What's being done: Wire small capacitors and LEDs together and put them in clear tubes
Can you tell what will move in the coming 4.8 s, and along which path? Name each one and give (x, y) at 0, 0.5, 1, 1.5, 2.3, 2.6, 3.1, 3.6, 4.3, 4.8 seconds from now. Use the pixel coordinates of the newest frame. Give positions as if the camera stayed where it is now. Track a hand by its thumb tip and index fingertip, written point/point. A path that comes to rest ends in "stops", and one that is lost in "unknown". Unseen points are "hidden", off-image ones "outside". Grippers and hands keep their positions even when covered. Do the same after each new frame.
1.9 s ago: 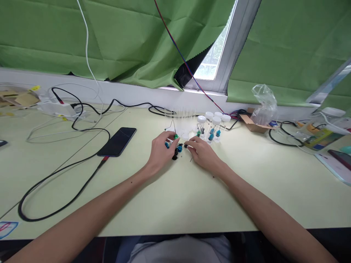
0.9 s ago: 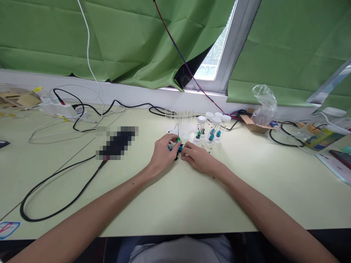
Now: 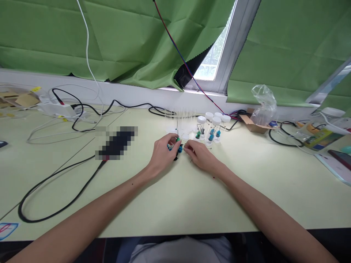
green bead-like component with wire lead: (178, 139) (183, 142) (186, 147) (187, 149) (186, 149) (187, 150) (183, 145) stops
left hand: (181, 141)/(180, 139) (187, 144)/(185, 144) (190, 149)/(192, 149) (190, 149)/(192, 149) (190, 149)/(191, 149) (189, 148)/(190, 148) (184, 141)/(183, 144) (182, 140)/(179, 142) stops
right hand: (186, 148)/(186, 152) (190, 140)/(191, 144) (189, 143)/(189, 146) (188, 144)/(189, 146) (187, 144)/(187, 146) (187, 144)/(188, 146) (188, 144)/(187, 145) (185, 149)/(185, 148) stops

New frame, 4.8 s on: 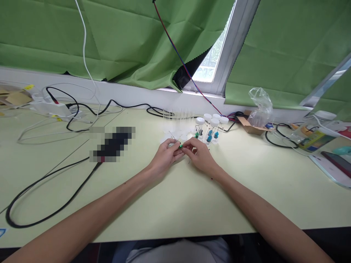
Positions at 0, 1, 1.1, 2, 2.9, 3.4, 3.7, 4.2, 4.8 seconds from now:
left hand: (183, 141)/(178, 144) (190, 148)/(186, 149) stops
right hand: (184, 149)/(182, 150) (186, 143)/(188, 145) stops

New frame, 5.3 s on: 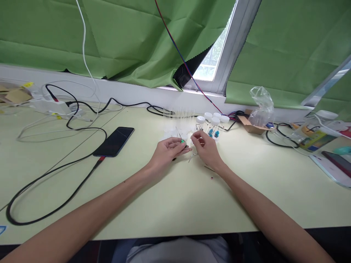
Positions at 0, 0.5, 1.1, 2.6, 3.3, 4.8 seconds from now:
right hand: (192, 137)/(192, 140) (197, 156)/(189, 154) (192, 153)/(192, 157) (190, 139)/(193, 142) (187, 147)/(188, 142) (191, 138)/(188, 140)

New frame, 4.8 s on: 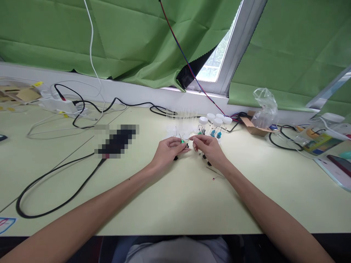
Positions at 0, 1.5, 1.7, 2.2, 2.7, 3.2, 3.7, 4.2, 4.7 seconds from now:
green bead-like component with wire lead: (183, 142) (186, 146) (186, 147) (187, 146) (187, 149) (180, 159) (177, 163) stops
white-capped clear tube with green components: (202, 127) (202, 127) (202, 127) (202, 127) (202, 127) (202, 127) (200, 132) (195, 126) (196, 119)
left hand: (188, 143)/(183, 142) (192, 147)/(189, 146) (191, 151)/(187, 146) (190, 153)/(188, 147) (180, 145)/(181, 142) (178, 131)/(180, 132) (201, 141)/(197, 130) (199, 133)/(194, 131) (201, 126)/(196, 123)
right hand: (193, 138)/(190, 140) (187, 144)/(188, 146) (185, 148)/(186, 149) (186, 148)/(186, 150) (186, 149)/(187, 152) (182, 158)/(181, 161) (179, 163)/(178, 166) stops

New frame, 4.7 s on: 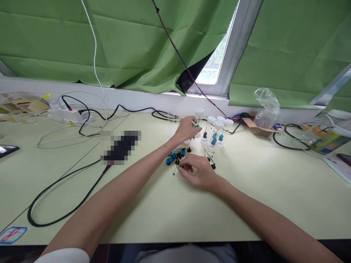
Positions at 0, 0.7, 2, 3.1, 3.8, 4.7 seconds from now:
white-capped clear tube with green components: (197, 122) (205, 134) stops
left hand: (203, 129)/(198, 126) (208, 141)/(203, 137) (200, 145)/(204, 140) (183, 144)/(191, 139) (181, 144)/(190, 140) (180, 143)/(184, 143)

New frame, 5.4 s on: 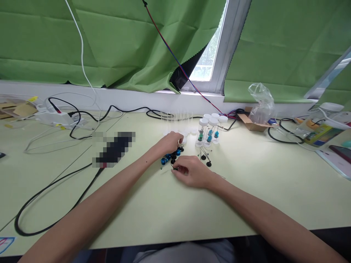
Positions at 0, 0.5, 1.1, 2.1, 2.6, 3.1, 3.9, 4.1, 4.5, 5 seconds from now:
green bead-like component with wire lead: (173, 168) (174, 168) (173, 168) (175, 171) (178, 157) (175, 169) stops
left hand: (176, 145)/(180, 146) (177, 144)/(180, 146) (174, 147)/(181, 147) (163, 142)/(166, 138) (159, 137)/(159, 140) (162, 139)/(161, 146) (164, 144)/(166, 143) (168, 145)/(170, 144) (174, 145)/(175, 149) (174, 146)/(176, 150)
right hand: (176, 172)/(176, 174) (175, 172)/(176, 174) (175, 172)/(175, 173) (175, 176)/(175, 174) (175, 162)/(180, 162) (173, 174)/(174, 171) (186, 148)/(186, 152) (186, 148)/(181, 150) (183, 152)/(179, 148) (182, 153)/(182, 151)

